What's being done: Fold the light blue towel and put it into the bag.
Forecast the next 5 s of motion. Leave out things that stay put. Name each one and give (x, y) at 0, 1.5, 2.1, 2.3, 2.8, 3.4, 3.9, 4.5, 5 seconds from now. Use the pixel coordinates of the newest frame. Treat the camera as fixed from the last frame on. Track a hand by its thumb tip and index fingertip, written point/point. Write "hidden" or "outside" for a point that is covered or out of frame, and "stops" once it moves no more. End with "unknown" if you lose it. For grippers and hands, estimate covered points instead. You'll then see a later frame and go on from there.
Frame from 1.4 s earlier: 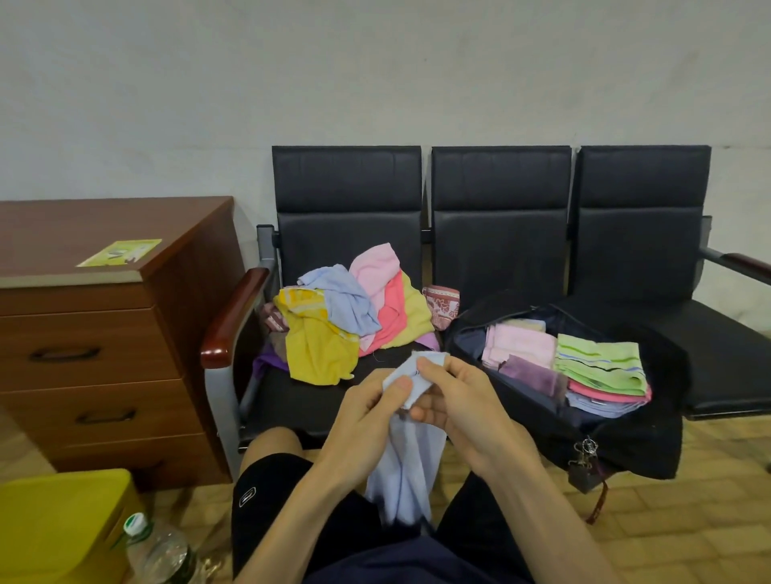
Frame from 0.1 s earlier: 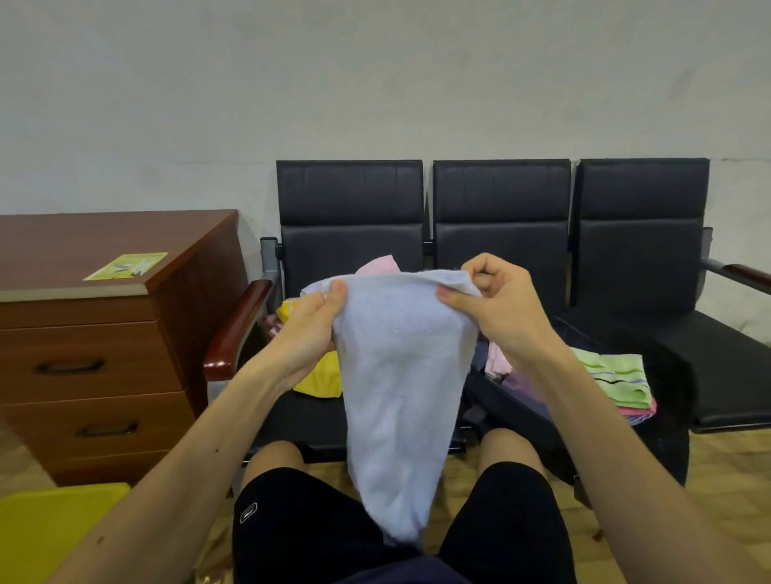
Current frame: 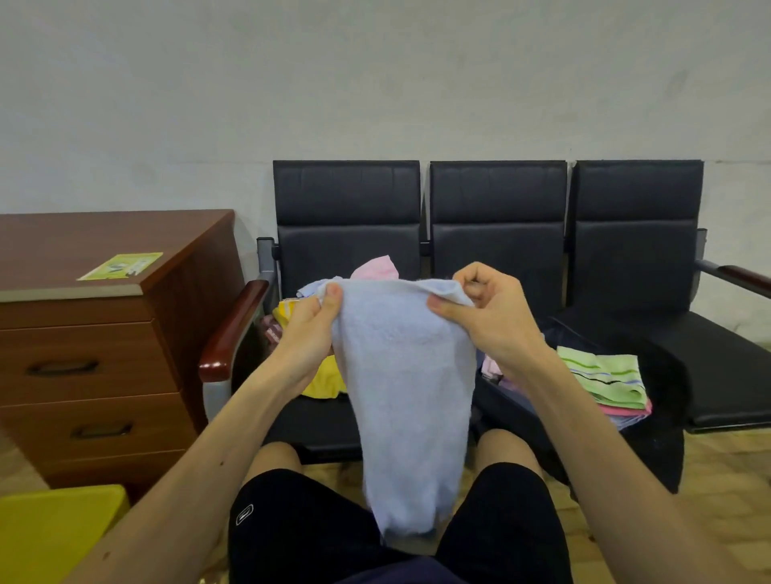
light blue towel: (405, 391) (407, 393) (400, 416) (393, 416) (407, 409) (449, 353) (446, 358) (400, 374) (402, 370)
right hand: (428, 301)/(445, 296) (445, 279)/(422, 281) (442, 320)/(401, 350) (417, 340)/(397, 342) (447, 325)/(437, 314) (482, 258)/(463, 246) (470, 257)/(465, 226) (439, 290)/(442, 264) (438, 300)/(444, 253)

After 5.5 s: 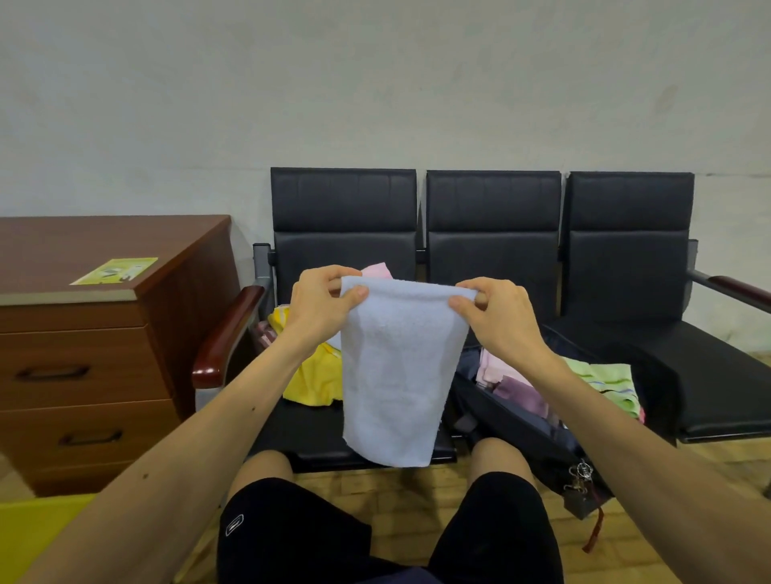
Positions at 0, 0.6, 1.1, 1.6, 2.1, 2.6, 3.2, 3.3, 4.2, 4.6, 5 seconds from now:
light blue towel: (400, 367) (402, 387) (408, 372) (385, 401) (387, 422) (415, 399) (393, 418) (406, 398) (413, 368) (430, 380) (450, 389)
left hand: (363, 286)/(359, 272) (366, 290)/(363, 286) (379, 241)/(379, 248) (338, 266)/(339, 263) (339, 294)/(342, 295) (345, 314)/(389, 336) (372, 335)/(352, 305) (374, 333)/(364, 305) (377, 305)/(375, 305) (402, 312)/(403, 319) (420, 316)/(428, 328)
right hand: (454, 296)/(457, 285) (459, 306)/(471, 308) (441, 339)/(431, 343) (448, 382)/(441, 390) (417, 396)/(399, 379) (437, 336)/(429, 313) (440, 391)/(446, 364) (454, 365)/(481, 323) (462, 319)/(465, 325) (486, 351)/(470, 350) (479, 369)/(465, 361)

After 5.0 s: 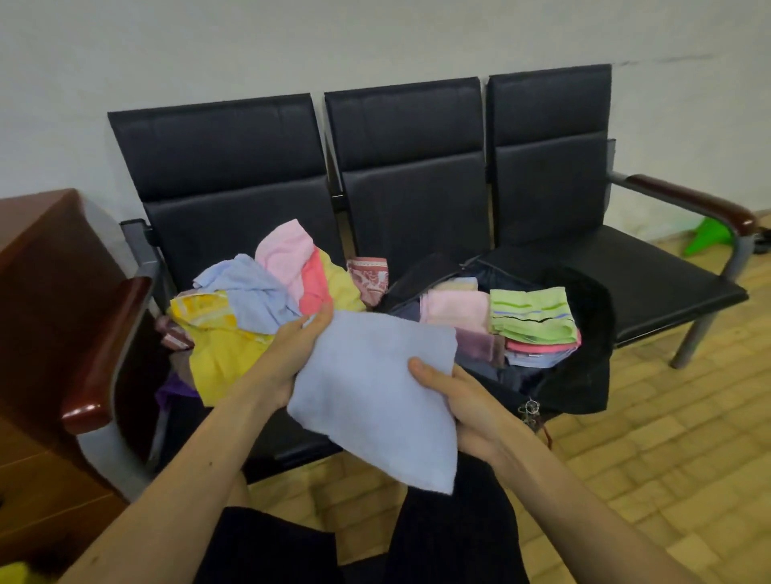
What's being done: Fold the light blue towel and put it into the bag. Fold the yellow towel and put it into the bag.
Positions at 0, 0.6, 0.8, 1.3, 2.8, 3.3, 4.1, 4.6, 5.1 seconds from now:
light blue towel: (379, 391) (458, 385) (460, 353) (467, 302) (462, 306) stops
yellow towel with white trim: (217, 347) (217, 347) (217, 347) (217, 347) (229, 350) (213, 327) (279, 338) (289, 384) (328, 372)
left hand: (331, 302)/(344, 313) (426, 376)/(435, 385) (435, 342)/(439, 345) (447, 297)/(445, 287) (261, 389)/(263, 389) (252, 345)/(253, 349) (183, 187)/(183, 191) (206, 178)/(183, 189) (260, 233)/(219, 211)
right hand: (409, 365)/(392, 354) (482, 345)/(471, 345) (491, 328)/(483, 327) (484, 287)/(485, 289) (275, 399)/(279, 391) (261, 351)/(262, 346) (230, 249)/(236, 248) (263, 201)/(252, 213) (239, 106)/(238, 114)

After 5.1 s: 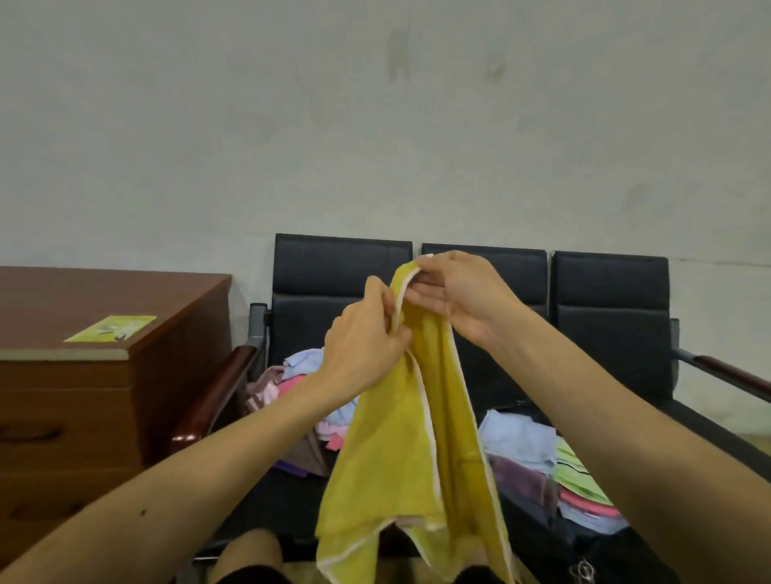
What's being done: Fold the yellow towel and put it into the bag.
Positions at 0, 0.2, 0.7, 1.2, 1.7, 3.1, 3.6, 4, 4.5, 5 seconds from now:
yellow towel with white trim: (410, 440) (422, 416) (426, 399) (369, 429) (399, 451) (379, 502) (381, 566) (388, 572) outside (394, 583)
left hand: (401, 326)/(386, 309) (376, 340)/(372, 338) (410, 381)/(392, 391) (381, 279)/(389, 281) (381, 264)/(383, 252) (291, 391)/(293, 387) (312, 477)/(310, 487) (377, 473)/(387, 485) (404, 474)/(410, 524) (409, 480)/(426, 489)
right hand: (418, 262)/(415, 265) (432, 257)/(428, 261) (450, 237)/(448, 240) (402, 305)/(412, 296) (363, 294)/(378, 289) (491, 414)/(478, 433) (472, 489)/(461, 500) (421, 492)/(408, 508) (418, 485)/(401, 510) (449, 462)/(383, 482)

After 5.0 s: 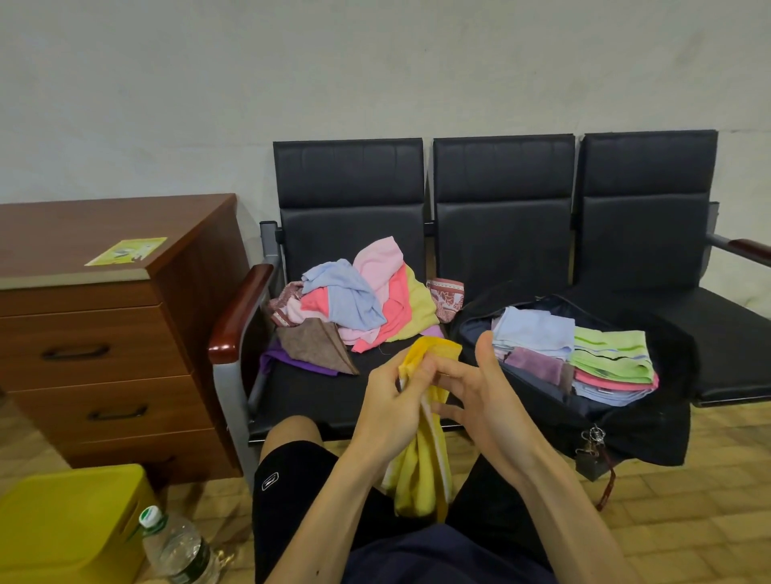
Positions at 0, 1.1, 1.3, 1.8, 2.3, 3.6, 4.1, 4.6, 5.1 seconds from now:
yellow towel with white trim: (422, 440) (426, 361) (425, 356) (415, 363) (398, 377) (425, 398) (408, 399) (414, 401) (399, 365)
left hand: (431, 358)/(448, 364) (384, 284)/(387, 281) (372, 274)/(371, 270) (359, 245)/(369, 256) (362, 261)/(362, 261) (392, 363)/(412, 369) (379, 320)/(392, 320) (383, 304)/(360, 294) (380, 289)/(383, 259)
right hand: (470, 337)/(405, 361) (442, 263)/(457, 269) (435, 253)/(462, 262) (446, 265)/(475, 291) (419, 405)/(406, 404) (515, 314)/(469, 318) (463, 341)/(453, 329) (448, 310)/(469, 302) (450, 311)/(448, 266)

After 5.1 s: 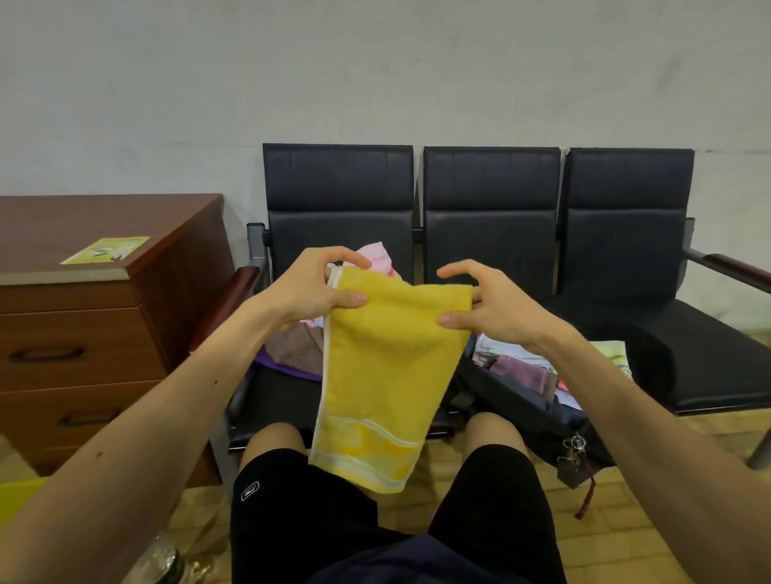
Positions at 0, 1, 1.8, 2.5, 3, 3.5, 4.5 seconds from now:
yellow towel with white trim: (385, 373) (401, 382) (412, 357) (417, 393) (406, 348) (401, 357) (379, 371)
left hand: (368, 296)/(372, 266) (366, 312)/(361, 303) (365, 245)/(370, 245) (332, 270)/(370, 292) (374, 311)/(370, 285) (378, 326)/(375, 299) (352, 303)/(355, 302)
right hand: (438, 320)/(436, 275) (440, 306)/(446, 296) (456, 355)/(428, 330) (434, 329)/(420, 313) (442, 331)/(448, 291) (436, 317)/(446, 304) (406, 368)/(402, 354)

